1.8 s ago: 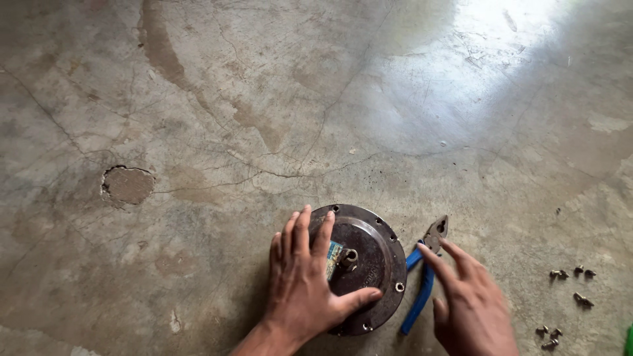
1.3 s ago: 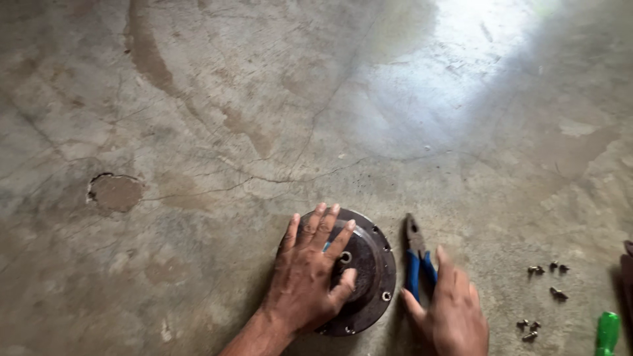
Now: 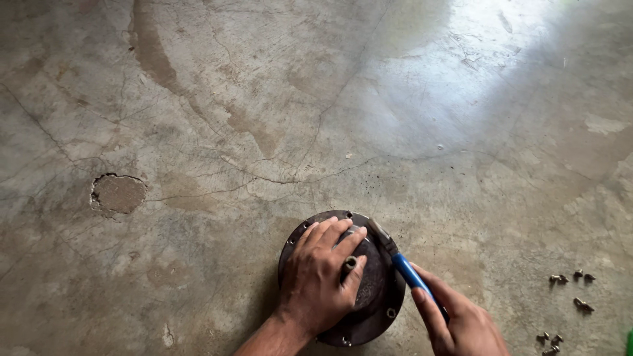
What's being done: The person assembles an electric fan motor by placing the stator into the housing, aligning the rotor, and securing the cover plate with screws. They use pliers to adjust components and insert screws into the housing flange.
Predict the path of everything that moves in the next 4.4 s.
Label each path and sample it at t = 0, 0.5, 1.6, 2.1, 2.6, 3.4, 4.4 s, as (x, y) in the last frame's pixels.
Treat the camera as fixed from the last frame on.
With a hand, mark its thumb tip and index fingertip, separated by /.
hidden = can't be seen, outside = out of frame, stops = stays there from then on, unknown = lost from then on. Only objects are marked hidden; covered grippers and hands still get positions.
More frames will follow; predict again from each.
dark round fan motor housing: (341, 278) (341, 279) (331, 280) (335, 283) (340, 275) (364, 264) (372, 267)
blue-handled pliers: (404, 267) (405, 268) (427, 256) (430, 251) stops
left hand: (359, 261)/(358, 231) (364, 278)/(358, 237) (362, 276)/(346, 239) (332, 301)/(335, 217) (305, 223)/(311, 222) (364, 269)/(369, 242) (349, 260)/(355, 245)
right hand: (414, 283)/(413, 257) (422, 290)/(420, 271) (446, 275)/(437, 263) (402, 291)/(406, 265) (391, 295)/(399, 274) (410, 287)/(415, 261) (426, 294)/(429, 268)

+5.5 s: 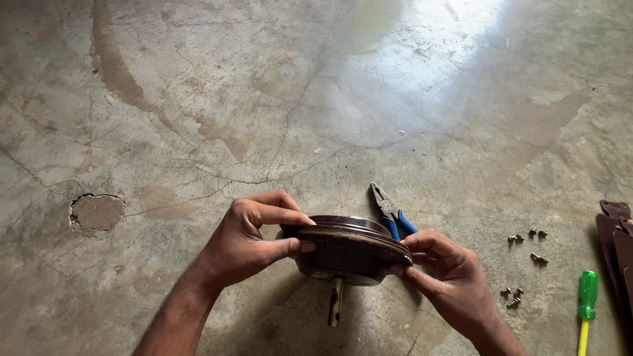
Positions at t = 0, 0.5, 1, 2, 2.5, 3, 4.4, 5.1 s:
dark round fan motor housing: (346, 249) (365, 260) (366, 265) (339, 258) (338, 248) (364, 256) (346, 240) (334, 271)
left hand: (307, 250)/(314, 231) (306, 255)/(312, 245) (355, 268)/(362, 250) (331, 258)/(342, 234) (306, 239)/(318, 226) (347, 257)/(350, 238) (296, 237)/(299, 224) (291, 241)/(291, 236)
right hand: (402, 270)/(399, 253) (407, 274)/(408, 246) (383, 278)/(386, 249) (389, 273)/(387, 250) (394, 268)/(393, 248) (394, 264)/(393, 242) (405, 250)/(401, 234) (383, 255)/(383, 246)

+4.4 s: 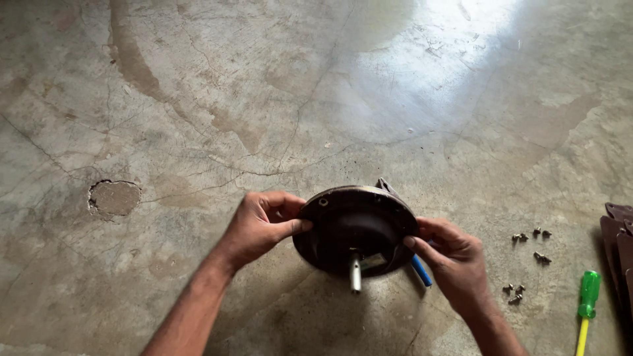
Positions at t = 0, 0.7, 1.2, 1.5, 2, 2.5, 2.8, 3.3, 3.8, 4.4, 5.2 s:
dark round fan motor housing: (355, 230) (342, 261) (339, 263) (336, 261) (337, 273) (338, 261) (339, 262) (341, 259) (338, 259) (338, 266) (340, 261)
left hand: (307, 226)/(310, 214) (301, 230)/(300, 225) (325, 250)/(304, 221) (325, 249)/(303, 225) (326, 254)/(303, 231) (324, 238)/(296, 216) (321, 252)/(302, 257) (318, 252)/(293, 255) (321, 241)/(303, 218) (302, 216)/(296, 220) (301, 226)/(295, 237)
right hand: (412, 242)/(409, 226) (391, 246)/(390, 238) (387, 238)/(389, 220) (405, 196)/(378, 235) (396, 198)/(377, 238) (421, 209)/(379, 230) (414, 211)/(385, 245) (387, 196)/(368, 211) (331, 306)/(363, 213) (382, 267)/(401, 228) (393, 257)/(394, 272)

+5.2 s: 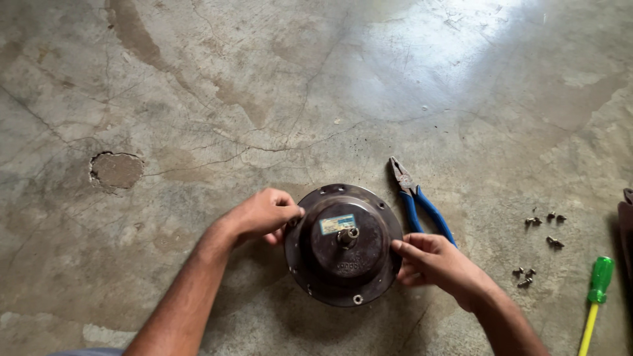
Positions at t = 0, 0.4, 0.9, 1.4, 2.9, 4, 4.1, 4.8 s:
dark round fan motor housing: (343, 245) (341, 244) (339, 234) (339, 233) (345, 232) (342, 222) stops
small metal screw: (525, 283) (525, 283) (525, 283) (525, 283) (525, 283) (525, 283) (525, 283) (541, 271)
left hand: (304, 209)/(297, 220) (305, 208)/(300, 215) (298, 205)/(293, 218) (298, 206)/(291, 220) (335, 233)/(341, 211) (504, 276)/(505, 266) (527, 277)/(526, 266) (531, 267)/(528, 264)
right hand: (396, 242)/(396, 257) (400, 239)/(392, 239) (396, 219)/(393, 212) (397, 219)/(393, 211) (386, 222)/(386, 204) (539, 278)/(539, 261) (556, 283)/(558, 265) (542, 280)/(546, 262)

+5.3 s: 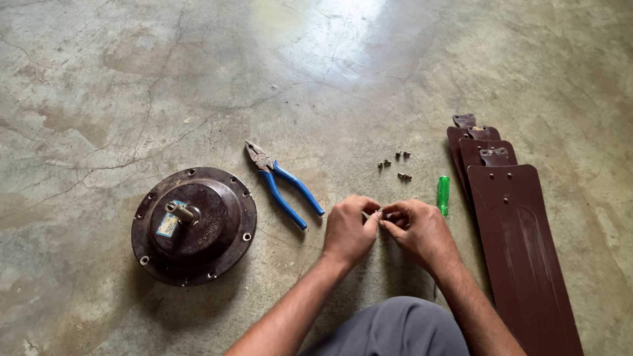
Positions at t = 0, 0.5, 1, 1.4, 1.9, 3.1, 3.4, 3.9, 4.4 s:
small metal screw: hidden (350, 222) (313, 209) (159, 230) (146, 209) (153, 213) (150, 215) hidden hidden
small metal screw: hidden hidden hidden (147, 260) (146, 218) (148, 224) (143, 230) hidden hidden
small metal screw: (361, 222) (333, 231) (297, 242) (149, 275) (145, 252) (158, 267) (250, 218) (219, 211) (221, 216)
left hand: (378, 214)/(377, 209) (336, 203)/(360, 200) (255, 193)/(317, 183) (15, 237)/(155, 196) (3, 223)/(141, 174) (11, 227)/(151, 178) (40, 210)/(155, 176) (178, 224)/(192, 208) (181, 224)/(194, 222)
right hand: (385, 225)/(388, 213) (384, 230)/(388, 226) (307, 239)/(302, 231) (208, 218)/(202, 207) (171, 242)/(158, 213) (163, 280)/(161, 260) (243, 219)/(232, 212) (230, 221)/(223, 205) (222, 230)/(223, 212)

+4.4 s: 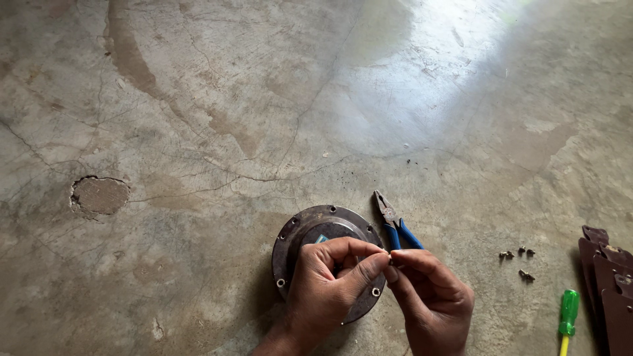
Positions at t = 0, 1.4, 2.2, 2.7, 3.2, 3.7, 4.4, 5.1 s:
blue-handled pliers: (397, 228) (397, 228) (397, 228) (397, 228) (397, 228) (397, 228) (404, 227) (431, 243)
small metal screw: (390, 257) (384, 266) (374, 266) (378, 260) (401, 248) (418, 239) hidden hidden
left hand: (383, 260)/(385, 260) (374, 263)/(383, 270) (365, 260)/(374, 269) (369, 259)/(375, 274) (330, 246)/(325, 234) (347, 256)/(345, 246) (349, 254)/(337, 236) (349, 253)/(338, 237)
right hand: (390, 272)/(395, 255) (382, 276)/(390, 263) (372, 275)/(378, 260) (376, 267)/(380, 264) (444, 240)/(427, 244) (428, 249)/(420, 236) (400, 265)/(403, 259) (421, 274)/(424, 263)

